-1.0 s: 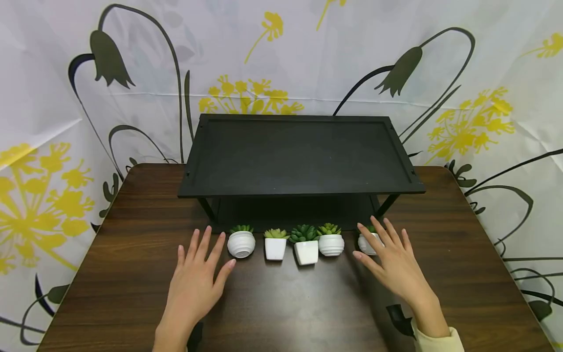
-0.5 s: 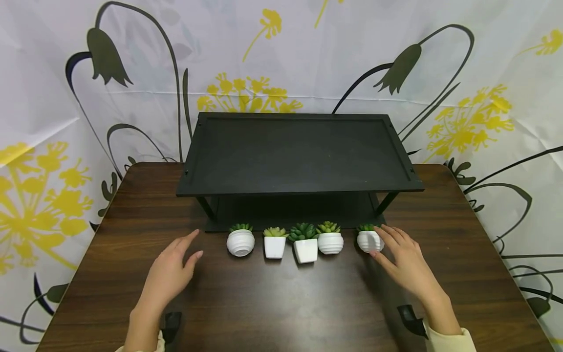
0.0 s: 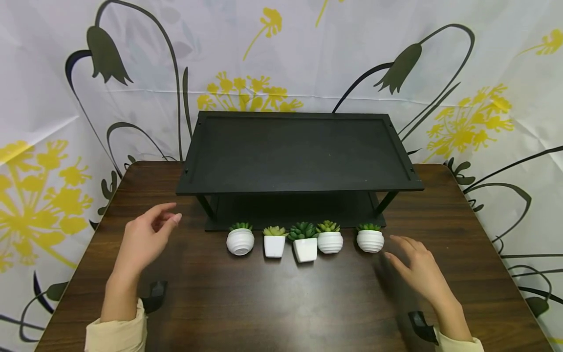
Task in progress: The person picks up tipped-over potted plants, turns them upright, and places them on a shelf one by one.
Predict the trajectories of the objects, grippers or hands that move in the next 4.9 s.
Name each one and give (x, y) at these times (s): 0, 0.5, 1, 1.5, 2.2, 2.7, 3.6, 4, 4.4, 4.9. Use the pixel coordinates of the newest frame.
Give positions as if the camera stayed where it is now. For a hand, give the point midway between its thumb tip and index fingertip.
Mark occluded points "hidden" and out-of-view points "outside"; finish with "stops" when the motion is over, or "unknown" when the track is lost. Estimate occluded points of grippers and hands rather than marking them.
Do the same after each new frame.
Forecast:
left hand: (169, 210) (165, 182) (171, 180) stops
right hand: (376, 246) (378, 246) (371, 245) (357, 242) (358, 235) (362, 238) (359, 232) (356, 236) stops

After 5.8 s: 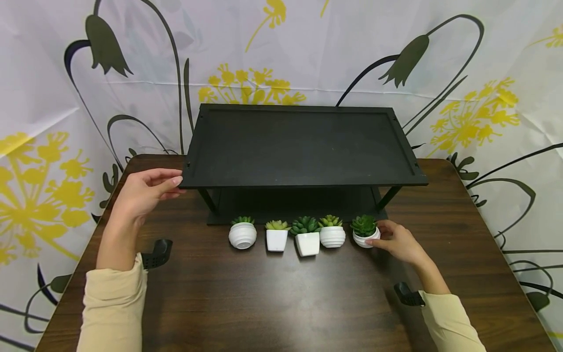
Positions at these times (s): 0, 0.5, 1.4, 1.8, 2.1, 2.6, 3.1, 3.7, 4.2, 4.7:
green succulent in round white ribbed pot: (365, 232) (366, 232) (369, 233) (368, 233) (369, 233) (371, 230) (369, 227) (364, 223) (361, 217) (356, 207)
right hand: (358, 233) (359, 232) (358, 233) (357, 233) (357, 234) (360, 232) (358, 229) (354, 226) (351, 221) (347, 211)

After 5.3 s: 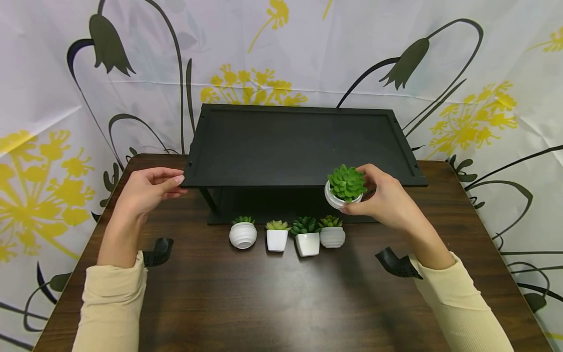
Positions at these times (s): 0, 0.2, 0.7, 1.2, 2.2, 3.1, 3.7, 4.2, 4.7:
green succulent in round white ribbed pot: (345, 187) (340, 182) (327, 172) (315, 167) (290, 159) (267, 156) (251, 155) (242, 155) (233, 155)
right hand: (336, 191) (333, 186) (320, 177) (307, 171) (283, 162) (261, 159) (246, 158) (237, 158) (228, 156)

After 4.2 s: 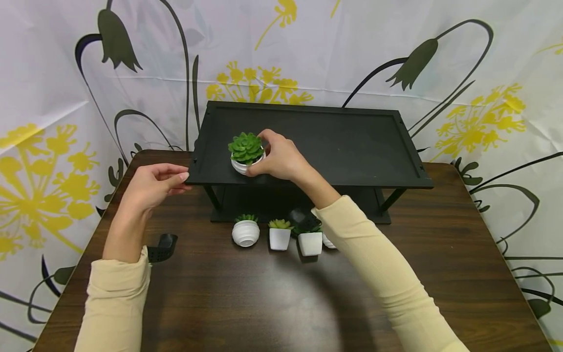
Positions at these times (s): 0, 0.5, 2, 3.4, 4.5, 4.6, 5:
green succulent in round white ribbed pot: (247, 154) (239, 153) (214, 152) stops
right hand: (242, 156) (234, 154) (210, 155) (218, 158) (257, 178) (260, 180) (272, 190)

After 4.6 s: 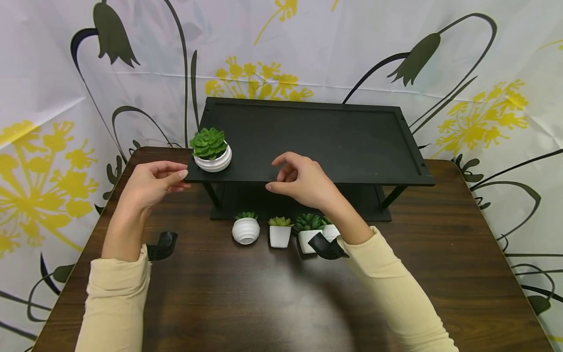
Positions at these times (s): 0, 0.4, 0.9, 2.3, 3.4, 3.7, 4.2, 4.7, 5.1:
right hand: (260, 178) (272, 188) (286, 196) (333, 231) (327, 231) (327, 230) (326, 233) (331, 233) (332, 231)

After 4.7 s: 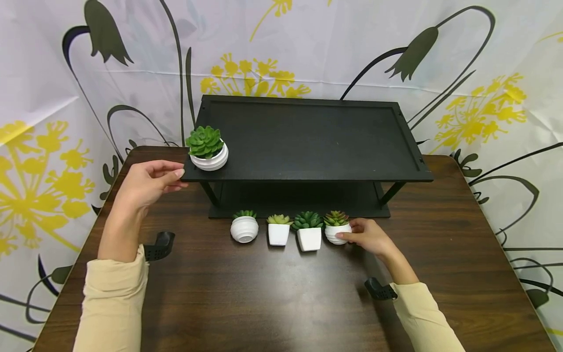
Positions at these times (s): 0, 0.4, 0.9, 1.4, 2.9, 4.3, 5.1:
pink-green succulent in round white ribbed pot: (337, 228) (337, 230) (340, 232) (345, 236) (348, 235) (352, 222) (353, 204)
right hand: (330, 230) (330, 229) (332, 235) (337, 238) (336, 238) (340, 228) (341, 212)

